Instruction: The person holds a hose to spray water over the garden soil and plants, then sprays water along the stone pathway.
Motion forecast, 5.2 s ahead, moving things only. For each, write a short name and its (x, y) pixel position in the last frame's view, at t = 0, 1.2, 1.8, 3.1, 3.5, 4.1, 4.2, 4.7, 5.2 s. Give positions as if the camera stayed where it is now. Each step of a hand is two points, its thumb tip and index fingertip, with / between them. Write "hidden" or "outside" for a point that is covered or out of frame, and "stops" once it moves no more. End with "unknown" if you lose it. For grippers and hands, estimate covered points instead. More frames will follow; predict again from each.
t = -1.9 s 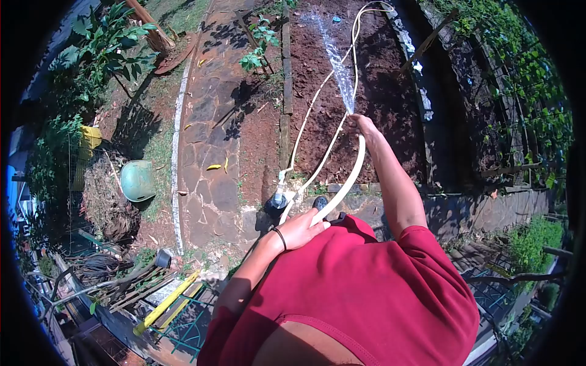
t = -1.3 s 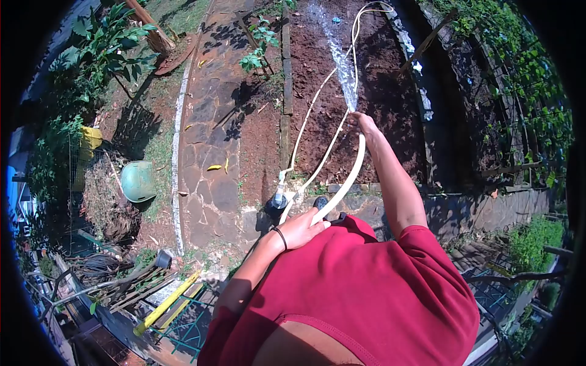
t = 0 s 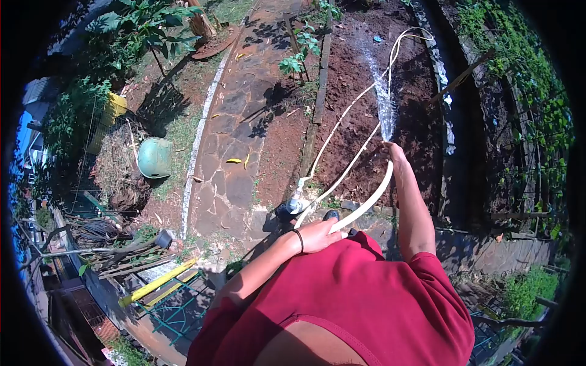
cream garden hose: (375, 197) (310, 173) (268, 160) (236, 146) (239, 149) (241, 144) (240, 145) (241, 143) (245, 145)
left hand: (343, 235)/(333, 230) (302, 238)/(291, 245) (264, 228)/(260, 233) (232, 209)/(238, 223) (230, 209)/(239, 221) (237, 210)/(243, 208) (235, 210)/(241, 209) stops
right hand: (384, 144)/(381, 145) (272, 122)/(275, 124) (233, 114)/(236, 116) (204, 109)/(206, 111) (211, 108)/(215, 104) (222, 95)/(223, 95) (222, 95)/(223, 95) (225, 96)/(227, 96) (232, 99)/(233, 99)

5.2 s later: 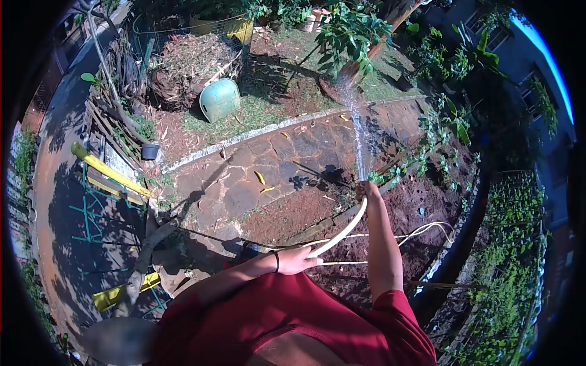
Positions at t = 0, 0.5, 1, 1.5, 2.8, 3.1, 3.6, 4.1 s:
right hand: (360, 182)/(362, 184) (361, 184)/(364, 187) (358, 180)/(363, 186) (361, 183)/(363, 186) (362, 180)/(364, 184) (359, 182)/(361, 185) (342, 185)/(347, 188) (343, 190)/(346, 192)

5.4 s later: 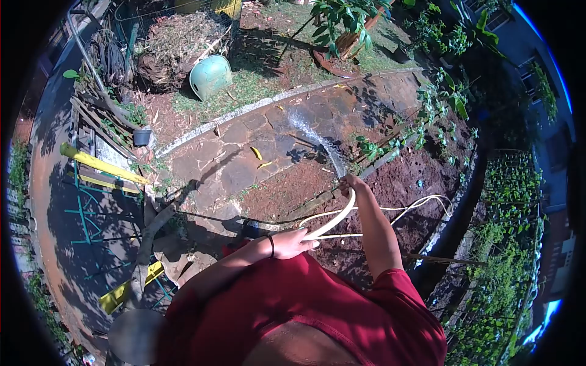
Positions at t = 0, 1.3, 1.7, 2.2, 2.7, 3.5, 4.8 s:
cream garden hose: (341, 216) (342, 218) (343, 218) (344, 213) (342, 210) (345, 206) (342, 236)
left hand: (317, 243)/(304, 242) (318, 240)/(304, 238) (320, 241)/(307, 238) (320, 240)/(303, 239) (319, 237)/(306, 234) (319, 236)/(306, 235) (353, 185)/(356, 197)
right hand: (340, 180)/(344, 182) (344, 182)/(348, 184) (347, 181)/(350, 183) (352, 176)/(355, 179) (354, 173)/(355, 175) (357, 165)/(358, 168) (348, 263)/(331, 264)

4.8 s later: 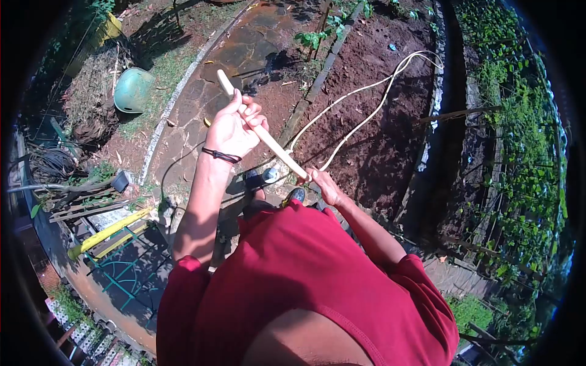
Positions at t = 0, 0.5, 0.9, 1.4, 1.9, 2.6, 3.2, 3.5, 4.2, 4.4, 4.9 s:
cream garden hose: (277, 149) (233, 145) (135, 148) (124, 117) (150, 80) (158, 77) (169, 86) (180, 84) (168, 87) (168, 90) (154, 86)
left hand: (238, 91)/(247, 101) (168, 81)/(189, 85) (94, 141)/(102, 137) (135, 205)/(141, 203) (116, 176)/(120, 175) (109, 118)/(113, 120) stops
right hand: (314, 172)/(303, 181) (266, 177)/(282, 182) (142, 157)/(163, 155) (125, 122)/(142, 121) (152, 85)/(160, 93) (157, 77)/(168, 87) (170, 87)/(178, 89) (185, 89)/(189, 85) (176, 92)/(170, 88) (175, 94)/(170, 89) (151, 85)/(167, 84)

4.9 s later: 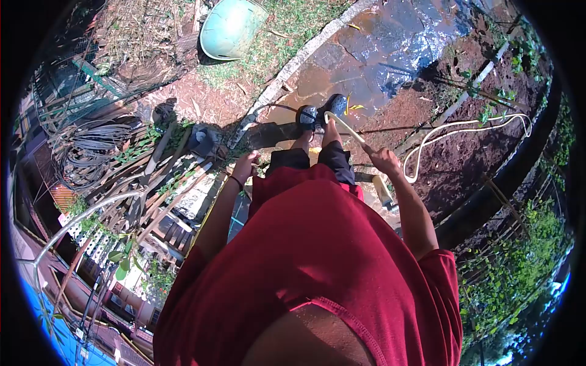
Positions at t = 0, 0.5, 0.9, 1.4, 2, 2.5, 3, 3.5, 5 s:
cream garden hose: (356, 136) (369, 152) (380, 160) (355, 163) (336, 148) (339, 141) (350, 148) (347, 159) (451, 171)
left hand: (255, 151)/(260, 156) (259, 150)/(264, 155) (258, 153)/(262, 158) (259, 157)/(263, 162) (255, 162)/(258, 168) (259, 169)/(261, 175) (262, 188)/(264, 192) (257, 183)/(261, 187) (488, 133)/(487, 144)
right hand: (364, 151)/(379, 150) (389, 175)/(390, 173) (408, 185)/(424, 202) (388, 186)/(376, 173) (358, 171)/(347, 162) (349, 163)/(354, 156) (358, 168)/(366, 170) (355, 174)/(363, 188) (432, 202)/(411, 193)

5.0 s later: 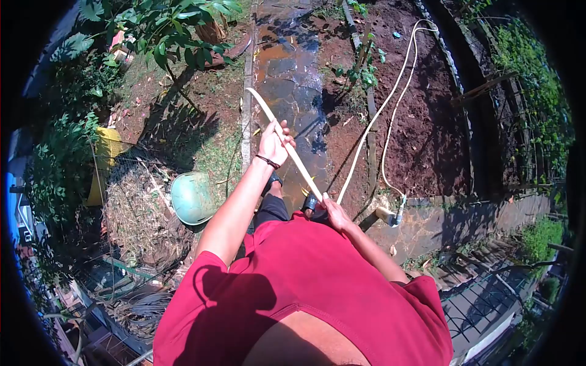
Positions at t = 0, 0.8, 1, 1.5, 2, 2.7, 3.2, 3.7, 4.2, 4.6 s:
cream garden hose: (300, 167) (253, 85) (253, 88) (272, 112) (291, 115) (294, 114) stops
left hand: (274, 120)/(286, 123) (245, 103)/(246, 118) (236, 105)/(233, 122) (259, 125)/(252, 137) (279, 125)/(271, 132) (282, 125)/(273, 133) (284, 121)/(277, 131) stops
right hand: (326, 196)/(319, 206) (281, 53)/(276, 61) (268, 53)/(260, 55) (289, 89)/(285, 91) (305, 96)/(303, 97) (309, 95)/(307, 95) stops

